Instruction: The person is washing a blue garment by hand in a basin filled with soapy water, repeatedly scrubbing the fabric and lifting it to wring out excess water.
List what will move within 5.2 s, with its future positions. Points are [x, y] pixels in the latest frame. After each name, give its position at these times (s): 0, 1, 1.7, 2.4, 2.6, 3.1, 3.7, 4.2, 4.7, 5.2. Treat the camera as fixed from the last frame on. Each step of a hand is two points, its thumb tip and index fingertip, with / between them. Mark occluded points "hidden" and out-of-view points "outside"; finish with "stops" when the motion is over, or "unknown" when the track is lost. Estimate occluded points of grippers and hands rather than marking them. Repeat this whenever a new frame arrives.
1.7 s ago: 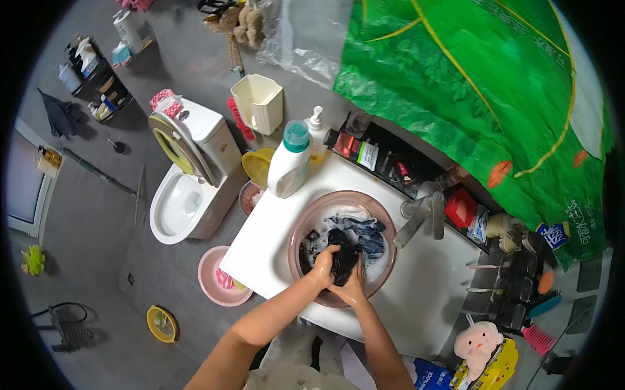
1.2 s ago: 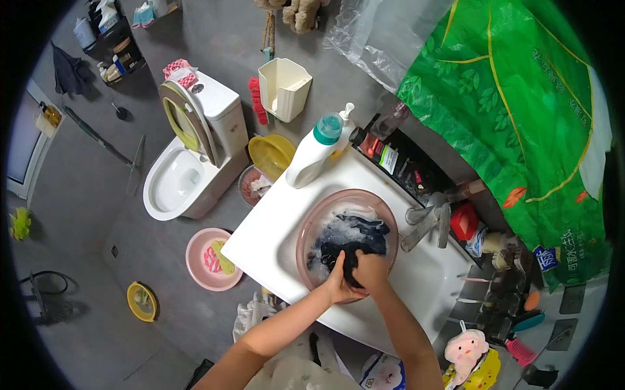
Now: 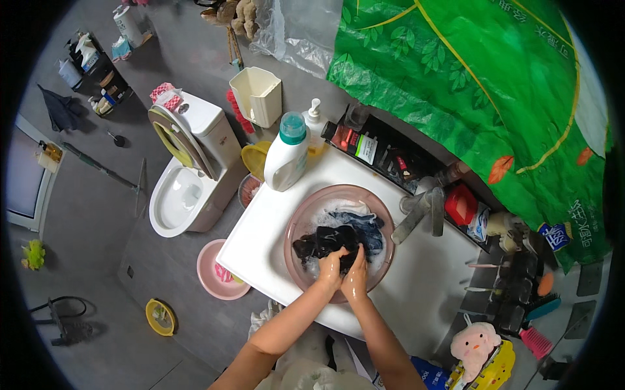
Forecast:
black garment: [332, 245] [346, 268] [339, 291] [321, 267] [259, 283] [218, 276] [222, 282] stops
blue denim garment: [363, 229] [363, 229] [363, 229] [363, 229] [363, 229] [363, 229] [363, 229] [361, 235] [344, 249] [345, 252]
left hand: [346, 250]/[344, 246] [353, 251]/[359, 258] [346, 271]/[340, 256] [300, 280]/[288, 254] [225, 292]/[211, 277] [195, 288]/[186, 283] [199, 275]/[202, 271] [350, 252]/[357, 230] [325, 257]/[331, 252] [303, 252]/[312, 257]
right hand: [337, 270]/[362, 246] [369, 248]/[342, 248] [343, 240]/[344, 254] [318, 243]/[306, 237] [228, 273]/[224, 266] [199, 296]/[201, 288] [239, 277]/[234, 274] [347, 279]/[345, 274] [356, 258]/[357, 263] [353, 265]/[360, 259]

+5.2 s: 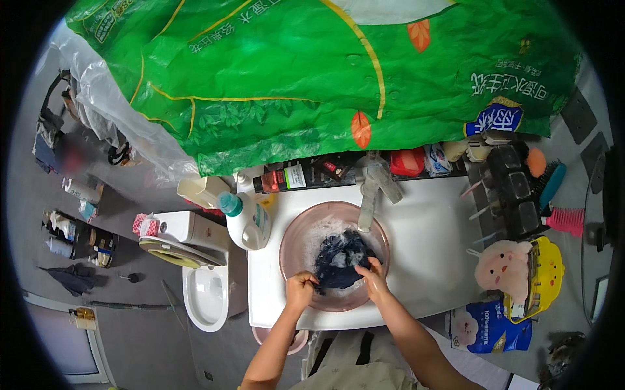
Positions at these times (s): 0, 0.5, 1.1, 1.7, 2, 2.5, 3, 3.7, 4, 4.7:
blue denim garment: [342, 261] [341, 260] [349, 255] [339, 261] [353, 274] [342, 276] [339, 269] [341, 272] [353, 271] [349, 268]
left hand: [307, 282]/[316, 282] [346, 281]/[333, 260] [341, 273]/[337, 257] [351, 264]/[348, 274] [315, 262]/[310, 263] [337, 267]/[334, 263] [340, 269]/[338, 262] [359, 296]/[367, 289] [353, 277]/[356, 258] [301, 260]/[300, 255]
right hand: [356, 267]/[362, 258] [344, 266]/[362, 257] [354, 247]/[354, 252] [355, 264]/[348, 268] [377, 268]/[364, 268] [359, 271]/[361, 265] [351, 272]/[352, 274] [378, 274]/[370, 263] [384, 276]/[376, 280] [391, 248]/[390, 248]

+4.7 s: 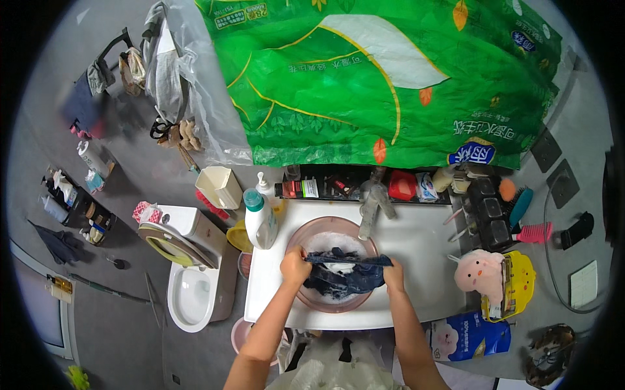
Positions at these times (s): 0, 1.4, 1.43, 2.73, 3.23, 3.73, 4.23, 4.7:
blue denim garment: [344, 274] [362, 262] [365, 260] [335, 267] [357, 278] [342, 267] [338, 263] [336, 260]
left hand: [303, 261]/[303, 257] [318, 282]/[318, 264] [324, 285]/[321, 263] [314, 275]/[310, 263] [324, 279]/[320, 271] [331, 267]/[329, 270] [329, 268]/[324, 262] [338, 276]/[329, 266]
right hand: [382, 261]/[380, 261] [376, 254]/[371, 249] [380, 253]/[374, 247] [351, 277]/[352, 264] [335, 283]/[337, 270] [348, 271]/[340, 277] [340, 266]/[331, 265] [343, 252]/[326, 260]

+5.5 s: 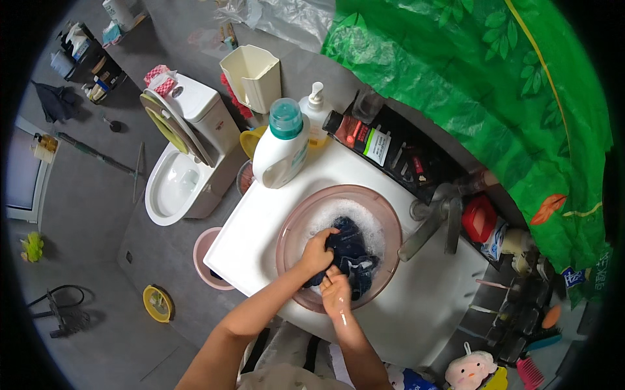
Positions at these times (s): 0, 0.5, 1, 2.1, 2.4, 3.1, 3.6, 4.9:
blue denim garment: [348, 256] [343, 259] [337, 253] [340, 268] [351, 261] [344, 252] [352, 253] [353, 268]
left hand: [330, 253]/[338, 238] [338, 255]/[331, 244] [348, 277]/[341, 271] [292, 224]/[291, 231] [319, 244]/[329, 226] [329, 244]/[332, 227] [357, 281]/[351, 270] [349, 267]/[341, 257]
right hand: [332, 274]/[323, 269] [341, 265]/[333, 252] [357, 264]/[336, 256] [393, 284]/[396, 281] [363, 281]/[378, 271] [350, 267]/[352, 261] [353, 262]/[346, 252] [373, 263]/[355, 258]

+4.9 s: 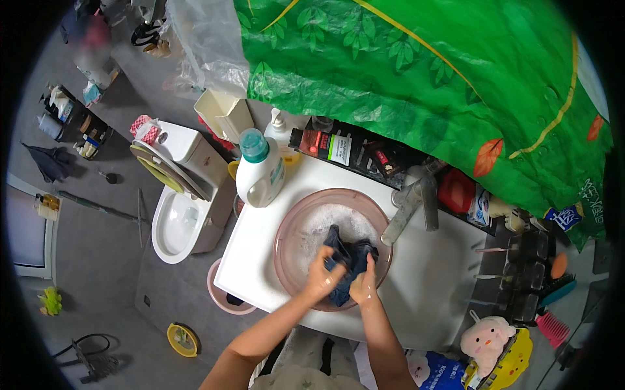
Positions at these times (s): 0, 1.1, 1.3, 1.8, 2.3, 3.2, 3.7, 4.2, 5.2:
blue denim garment: [349, 264] [342, 268] [343, 263] [332, 257] [334, 263] [341, 263] [331, 272] [339, 271] [338, 268]
left hand: [343, 264]/[334, 256] [336, 263]/[329, 261] [313, 265]/[309, 240] [328, 250]/[325, 232] [352, 288]/[354, 281] [336, 260]/[333, 252] [360, 297]/[355, 291] [343, 260]/[339, 262] [353, 277]/[342, 283]
right hand: [368, 256]/[351, 255] [366, 249]/[365, 248] [374, 261]/[374, 258] [338, 266]/[352, 254] [354, 242]/[336, 240] [308, 278]/[321, 280] [331, 264]/[335, 253] [342, 255]/[333, 257] [342, 248]/[337, 258]

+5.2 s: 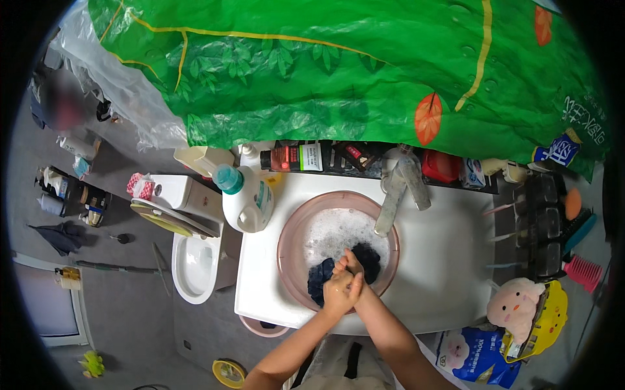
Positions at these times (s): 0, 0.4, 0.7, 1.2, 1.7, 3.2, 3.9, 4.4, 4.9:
blue denim garment: [344, 270] [339, 273] [339, 273] [350, 271] [345, 262] [366, 263] [355, 260] stops
left hand: [358, 276]/[349, 284] [336, 242]/[330, 231] [347, 272]/[343, 254] [335, 258]/[330, 241] [361, 262]/[354, 266] [341, 245]/[332, 231] [362, 282]/[357, 276] [355, 283]/[348, 284] [355, 265]/[344, 256]
right hand: [345, 250]/[342, 260] [365, 257]/[364, 254] [348, 272]/[357, 253] [368, 256]/[368, 263] [357, 253]/[354, 261] [341, 278]/[347, 255] [353, 259]/[341, 261] [355, 256]/[342, 263] [339, 279]/[346, 278]

